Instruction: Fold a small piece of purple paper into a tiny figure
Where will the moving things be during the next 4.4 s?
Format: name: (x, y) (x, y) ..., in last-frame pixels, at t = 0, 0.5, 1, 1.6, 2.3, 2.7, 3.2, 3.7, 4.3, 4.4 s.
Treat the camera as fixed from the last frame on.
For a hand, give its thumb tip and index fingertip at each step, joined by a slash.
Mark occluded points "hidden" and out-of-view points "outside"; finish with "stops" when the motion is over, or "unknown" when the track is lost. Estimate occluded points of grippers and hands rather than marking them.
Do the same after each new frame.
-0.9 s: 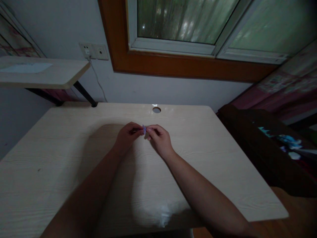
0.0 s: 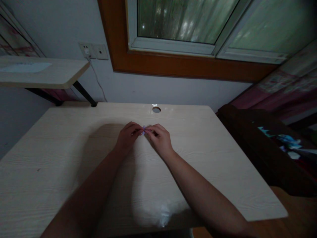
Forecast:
small folded purple paper: (144, 130) (144, 130) (145, 128) (144, 129) (144, 130) (143, 129) (143, 130) (144, 130) (150, 124) (150, 125)
left hand: (142, 131)/(144, 130) (144, 132)/(145, 130) (142, 130)/(142, 129) (143, 131)/(141, 129) (142, 130)/(142, 129) (141, 129)/(142, 130) (142, 130)/(142, 129) (140, 128)/(139, 123) (137, 124)/(136, 123) (138, 124)/(137, 124)
right hand: (147, 132)/(145, 130) (148, 130)/(146, 131) (149, 128)/(148, 129) (148, 130)/(146, 128) (149, 129)/(146, 129) (148, 129)/(147, 128) (146, 132)/(145, 131) (148, 130)/(146, 130) (154, 125)/(153, 125) (154, 125)/(153, 125)

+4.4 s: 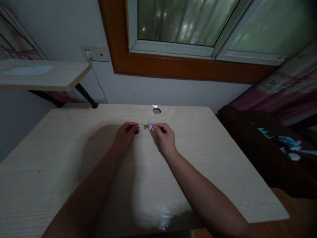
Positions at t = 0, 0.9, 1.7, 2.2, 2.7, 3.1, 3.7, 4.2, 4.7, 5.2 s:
small folded purple paper: (151, 126) (143, 130) (143, 127) (146, 125) (145, 125) (141, 129) stops
left hand: (138, 126)/(138, 126) (143, 132)/(142, 129) (142, 131)/(140, 123) (133, 126)/(134, 122) (137, 126)/(137, 124) (142, 129)/(141, 127) (140, 131)/(140, 124) (145, 135)/(144, 132) (144, 133)/(142, 128) (144, 133)/(142, 129)
right hand: (155, 126)/(154, 126) (147, 131)/(147, 130) (150, 129)/(149, 130) (153, 127)/(152, 127) (152, 128)/(151, 128) (149, 131)/(146, 131) (150, 129)/(149, 131) (150, 130)/(150, 130) (147, 132)/(146, 133) (147, 133)/(146, 133)

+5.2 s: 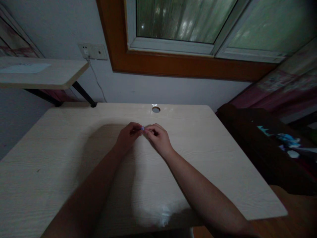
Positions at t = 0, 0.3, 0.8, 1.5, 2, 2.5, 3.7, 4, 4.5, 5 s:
left hand: (143, 132)/(141, 128) (143, 132)/(142, 129) (143, 132)/(143, 130) (142, 132)/(143, 133) (142, 133)/(142, 135) (142, 133)/(141, 135) (141, 133)/(139, 135) (139, 131)/(137, 134) (138, 129)/(136, 130) (139, 128)/(139, 130)

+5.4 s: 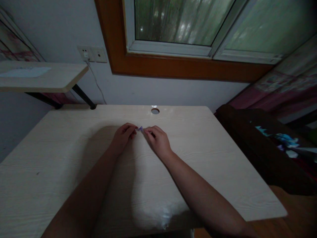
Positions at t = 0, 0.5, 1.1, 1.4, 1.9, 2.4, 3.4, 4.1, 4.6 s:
left hand: (134, 126)/(137, 129) (141, 132)/(140, 127) stops

